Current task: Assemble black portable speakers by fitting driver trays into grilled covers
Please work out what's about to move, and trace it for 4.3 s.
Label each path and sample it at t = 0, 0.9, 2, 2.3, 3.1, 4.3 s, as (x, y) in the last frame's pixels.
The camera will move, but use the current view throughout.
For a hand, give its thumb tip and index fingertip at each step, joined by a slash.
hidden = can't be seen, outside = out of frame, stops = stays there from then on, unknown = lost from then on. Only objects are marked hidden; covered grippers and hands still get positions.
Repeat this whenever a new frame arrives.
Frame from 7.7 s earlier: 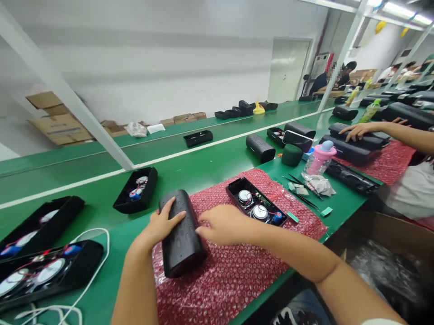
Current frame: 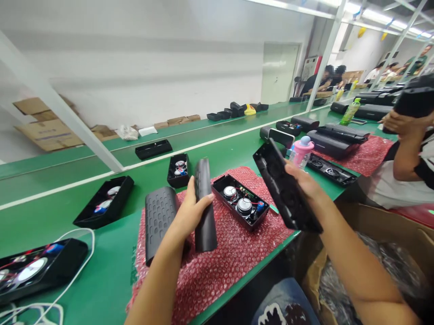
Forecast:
assembled black speaker: (161, 221) (161, 221) (159, 229) (155, 231) (143, 238) (144, 236)
black speaker driver tray: (239, 200) (239, 200) (238, 218) (233, 222) (238, 208) (238, 196)
black grilled speaker cover: (286, 187) (234, 200) (240, 199) (237, 202) (241, 200) (244, 206)
black grilled speaker cover: (204, 204) (211, 226) stops
left hand: (212, 194)/(194, 178) (211, 206)/(201, 202) (175, 216)/(157, 199) unknown
right hand: (280, 168)/(268, 160) (218, 198)/(222, 178) (231, 189)/(231, 179) (224, 197)/(230, 192) (225, 201)/(229, 176) (246, 191)/(236, 177)

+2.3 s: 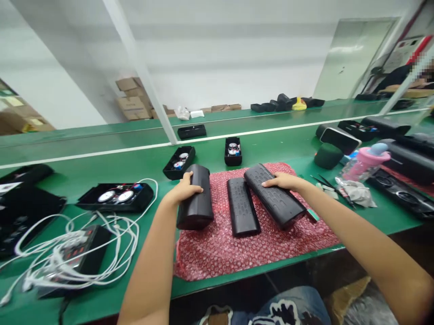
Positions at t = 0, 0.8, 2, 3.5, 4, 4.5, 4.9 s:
assembled black speaker: (201, 195) (192, 198) (194, 197) stops
black speaker driver tray: (279, 208) (286, 199) (288, 189) stops
black grilled speaker cover: (273, 194) (278, 192) (279, 199) (269, 208) stops
right hand: (262, 185)/(267, 183) (262, 189)/(270, 167) (286, 186)/(276, 170) stops

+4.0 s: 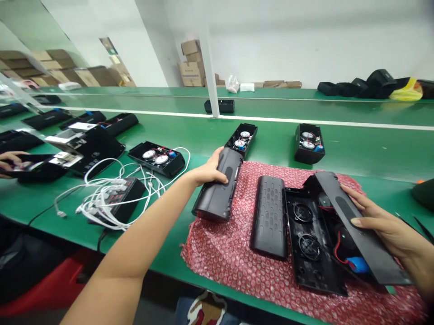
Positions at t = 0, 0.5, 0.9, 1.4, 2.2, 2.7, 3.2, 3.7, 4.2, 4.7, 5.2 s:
assembled black speaker: (218, 184) (220, 183) (219, 183) (219, 184) (218, 185) (218, 184) (219, 184) (219, 185) (231, 188) (234, 188) (238, 192)
black speaker driver tray: (355, 230) (351, 223) (352, 224) (353, 223) (350, 224) (355, 222) (355, 222) (355, 222) (357, 212) (355, 215) (355, 216)
black grilled speaker cover: (312, 240) (312, 240) (312, 240) (312, 240) (312, 240) (310, 233) (319, 235) (321, 227) (328, 216) (323, 221) (325, 222)
left hand: (228, 181)/(223, 148) (231, 181)/(228, 149) (232, 180)/(229, 150) (232, 180)/(227, 151) (232, 180)/(228, 151) (231, 179)/(227, 151) (231, 179)/(227, 151) (233, 180)/(233, 153) (246, 178)/(248, 158) (246, 176)/(228, 156) (240, 192)/(239, 190)
right hand: (349, 214)/(340, 189) (349, 216)/(340, 186) (351, 216)/(341, 185) (351, 217)/(340, 185) (351, 216)/(341, 186) (292, 295)/(286, 265) (358, 292)/(356, 277) (337, 258)/(354, 260) (349, 245)/(364, 243) (359, 238)/(370, 237) (363, 238)/(373, 238)

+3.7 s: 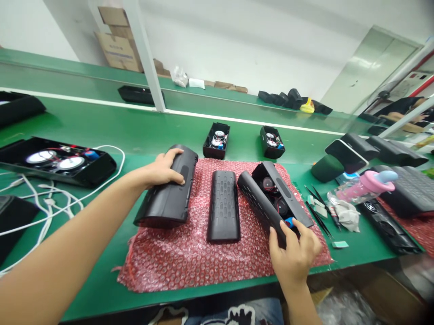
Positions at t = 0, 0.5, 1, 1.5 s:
assembled black speaker: (167, 187) (182, 188) (186, 188) (190, 191)
black grilled speaker cover: (263, 208) (267, 197) (264, 202) (265, 203)
left hand: (184, 180)/(182, 151) (198, 176)/(199, 156) (197, 173)/(176, 155) (192, 191)/(192, 189)
right hand: (273, 227)/(282, 224) (279, 215)/(287, 211) (284, 208)/(291, 206) (286, 207)/(292, 206)

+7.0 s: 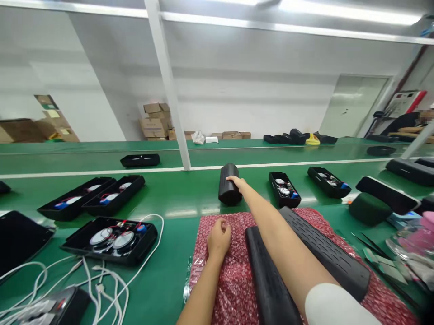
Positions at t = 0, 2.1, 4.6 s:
assembled black speaker: (229, 183) (254, 180) (254, 180)
black speaker driver tray: (325, 257) (315, 244) hidden
black grilled speaker cover: (324, 248) (309, 225) hidden
left hand: (227, 226)/(227, 222) (282, 206)/(298, 213) unknown
right hand: (229, 179)/(232, 180) (333, 218)/(316, 203) unknown

